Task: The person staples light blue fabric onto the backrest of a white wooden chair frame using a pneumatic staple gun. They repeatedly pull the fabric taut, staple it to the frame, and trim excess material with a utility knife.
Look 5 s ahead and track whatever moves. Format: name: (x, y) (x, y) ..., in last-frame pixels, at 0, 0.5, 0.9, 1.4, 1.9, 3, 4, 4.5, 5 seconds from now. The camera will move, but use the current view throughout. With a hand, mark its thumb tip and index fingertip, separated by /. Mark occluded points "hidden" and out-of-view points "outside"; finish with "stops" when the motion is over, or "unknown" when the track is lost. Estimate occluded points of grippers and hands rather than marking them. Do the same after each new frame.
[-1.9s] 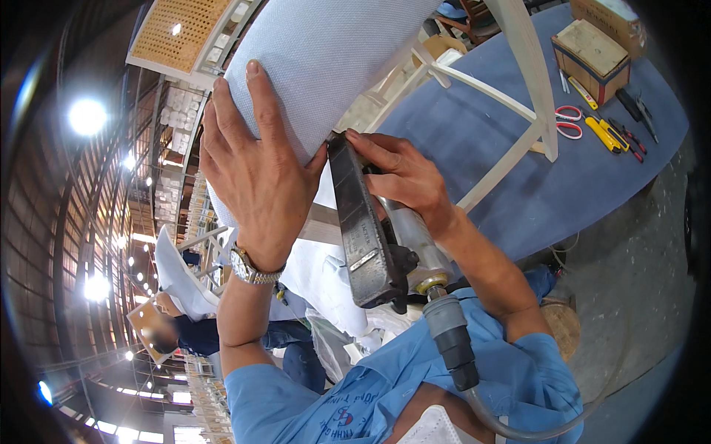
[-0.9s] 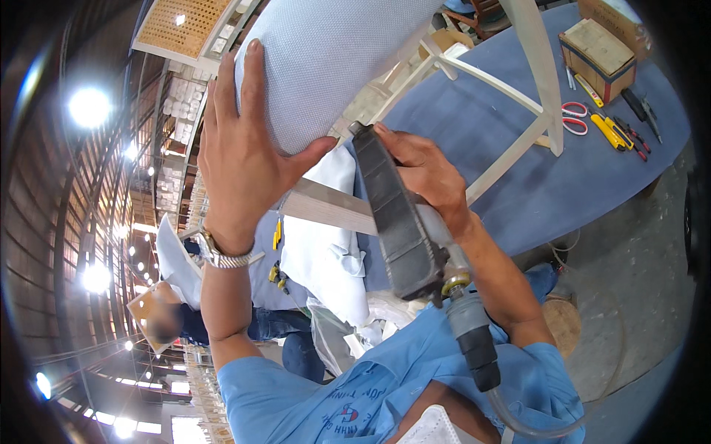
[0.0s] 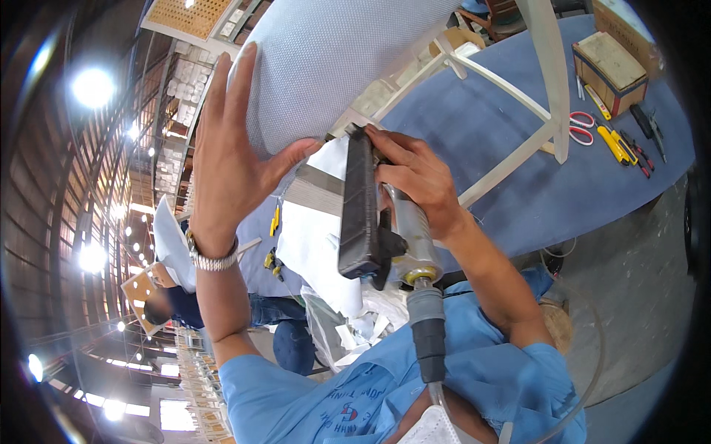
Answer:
pneumatic staple gun: (386, 220) (362, 234) (360, 236) (349, 238) (357, 234) (601, 159) (618, 184) (588, 202) (565, 196)
left hand: (316, 148)/(258, 47) (313, 143)/(269, 58) (310, 152)/(282, 62) (309, 141)/(284, 65) (307, 144)/(297, 66) unknown
right hand: (378, 191)/(378, 173) (360, 202)/(358, 183) (360, 204)/(359, 185) (350, 206)/(347, 188) (359, 205)/(351, 185) (573, 176)/(572, 163) (600, 201)/(600, 189) (573, 199)/(567, 197) (564, 207)/(561, 213)

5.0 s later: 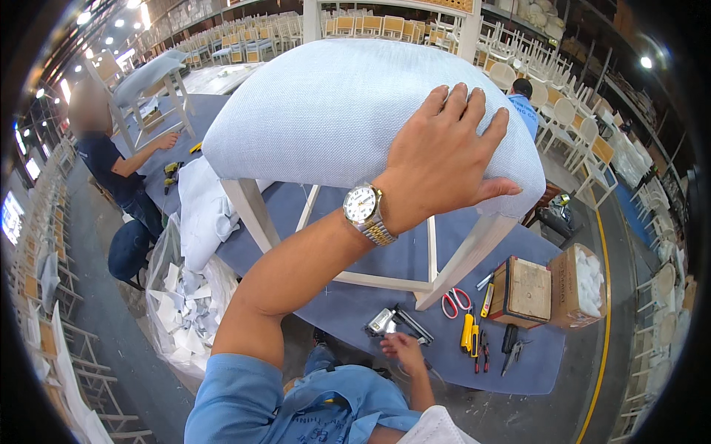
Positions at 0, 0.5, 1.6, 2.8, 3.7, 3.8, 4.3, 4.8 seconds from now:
pneumatic staple gun: (398, 325) (398, 325) (398, 325) (398, 325) (395, 329) (398, 328) (416, 341) (427, 339)
left hand: (515, 190)/(499, 113) (503, 183)/(489, 111) (513, 190)/(492, 121) (475, 219)/(500, 167) (516, 110)/(521, 65) (544, 134)/(549, 84) (534, 200)/(544, 150) (446, 99)/(442, 61)
right hand: (391, 335)/(386, 337) outside outside (422, 330)/(412, 330) (405, 341)/(396, 341) (409, 338)/(398, 340) (409, 343)/(420, 340) (406, 339)/(419, 333)

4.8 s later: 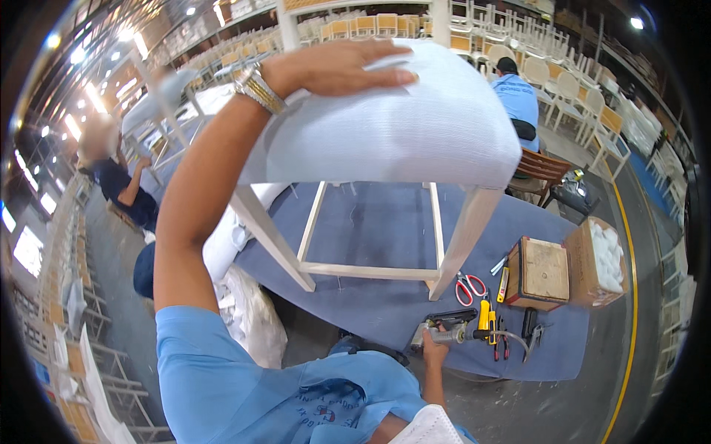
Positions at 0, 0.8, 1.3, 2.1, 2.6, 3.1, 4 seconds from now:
pneumatic staple gun: (443, 330) (401, 320) (377, 302) stops
white wooden chair with light blue seat: (372, 133) (372, 133) (384, 139) (370, 53) stops
left hand: (404, 85)/(402, 50) (325, 219)/(348, 140) (253, 210)/(284, 199) (244, 103)/(242, 109) (247, 97)/(246, 100) (253, 96)/(247, 95) (257, 87)/(252, 93)
right hand: (423, 331)/(436, 325) (388, 310)/(386, 310) (495, 242)/(492, 224) outside outside (249, 53)/(259, 9) (372, 32)/outside

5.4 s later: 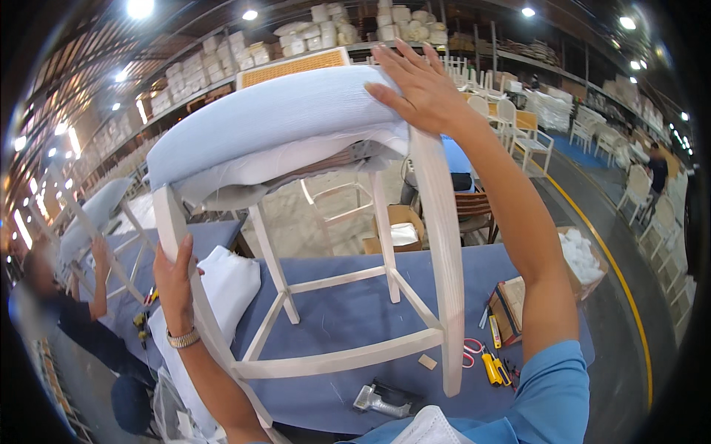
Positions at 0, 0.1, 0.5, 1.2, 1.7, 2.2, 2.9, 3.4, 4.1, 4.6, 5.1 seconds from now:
pneumatic staple gun: (386, 401) (386, 401) (386, 401) (386, 401) (386, 401) (387, 403) (423, 423) (439, 426) (403, 384) (368, 375) (376, 381)
white wooden chair with light blue seat: (291, 144) (291, 147) (282, 149) (294, 136) (290, 145) (283, 153) (291, 159) (290, 162) (290, 157) (311, 161) (318, 148)
left hand: (188, 237)/(184, 238) (188, 238)/(184, 240) (192, 235)/(188, 237) (190, 219)/(188, 225) (191, 226)/(186, 233) (192, 253)/(187, 248) (189, 269)/(176, 248) (189, 272)/(179, 254) (189, 270)/(178, 256) (247, 73)/(249, 6) (408, 71)/(389, 70)
right hand: (367, 97)/(373, 53) (372, 113)/(380, 57) (329, 136)/(313, 69) (474, 365)/(467, 370) (427, 403)/(417, 406) (413, 407)/(397, 412) (422, 416)/(435, 416) (424, 427)/(435, 422) (372, 345)/(386, 326) (365, 346)/(364, 331) (363, 359)/(367, 340)

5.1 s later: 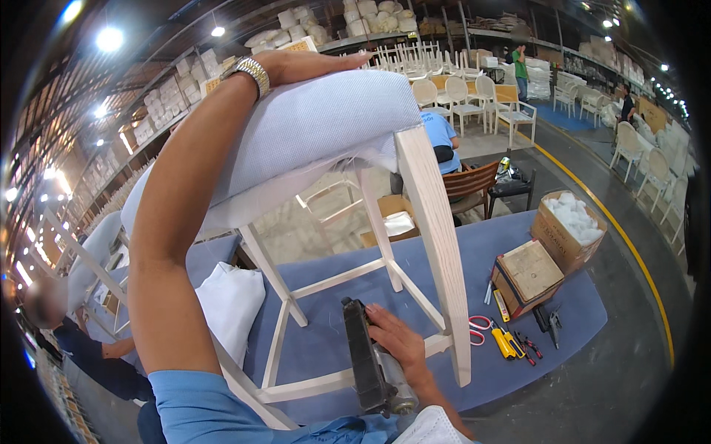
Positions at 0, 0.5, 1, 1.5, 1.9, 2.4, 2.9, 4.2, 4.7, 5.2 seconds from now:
pneumatic staple gun: (375, 364) (393, 346) (401, 336) (389, 182) (382, 180) (400, 174) (415, 173) (364, 204) (347, 219) (317, 237)
white wooden chair with light blue seat: (294, 150) (280, 163) (273, 157) (271, 162) (265, 163) (271, 162) (269, 154) (261, 165) stops
left hand: (366, 63)/(352, 65) (379, 130)/(375, 60) (357, 137)/(339, 63) (342, 138)/(343, 62) (342, 142)/(345, 62) (339, 148)/(347, 65) (331, 137)/(319, 66) (309, 146)/(309, 73) (302, 168)/(298, 79) (287, 170)/(302, 81)
right hand: (367, 347)/(368, 327) (376, 328)/(382, 305) (375, 324)/(383, 299) (380, 203)/(386, 174) (377, 198)/(381, 168) (377, 201)/(381, 171) (381, 195)/(385, 166) (355, 213)/(357, 185) (348, 222)/(353, 189) (320, 237)/(324, 206)

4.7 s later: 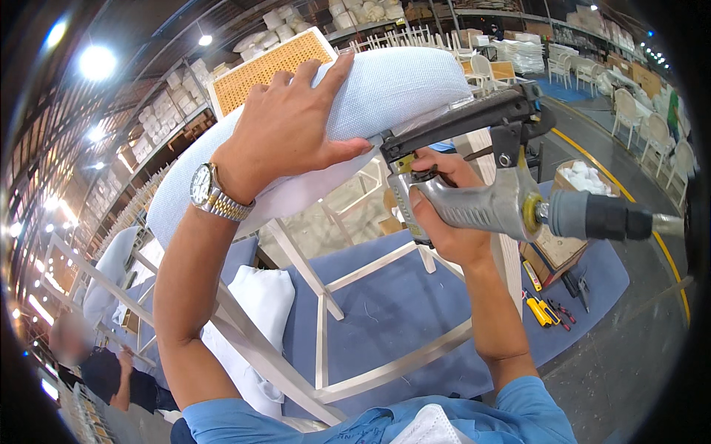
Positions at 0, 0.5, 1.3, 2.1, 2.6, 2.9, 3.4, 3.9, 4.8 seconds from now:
pneumatic staple gun: (467, 175) (444, 193) (430, 189) (565, 346) (525, 340) (516, 338) (521, 343) stops
white wooden chair with light blue seat: (317, 144) (313, 150) (307, 155) (313, 156) (310, 175) (306, 175) (309, 154) (328, 157) (399, 245)
left hand: (359, 146)/(346, 56) (339, 150)/(352, 58) (341, 143)/(354, 58) (319, 132)/(313, 70) (366, 137)/(335, 73) (371, 138)/(336, 84) (358, 160)/(326, 121) (278, 93)/(240, 91) (468, 244)/(416, 221)
right hand: (415, 195)/(419, 161) (391, 213)/(395, 179) (390, 212)/(388, 183) (558, 342)/(559, 334) (515, 330)/(505, 331) (502, 340)/(501, 345) (467, 220)/(467, 197) (474, 237)/(474, 212) (458, 362)/(458, 312)

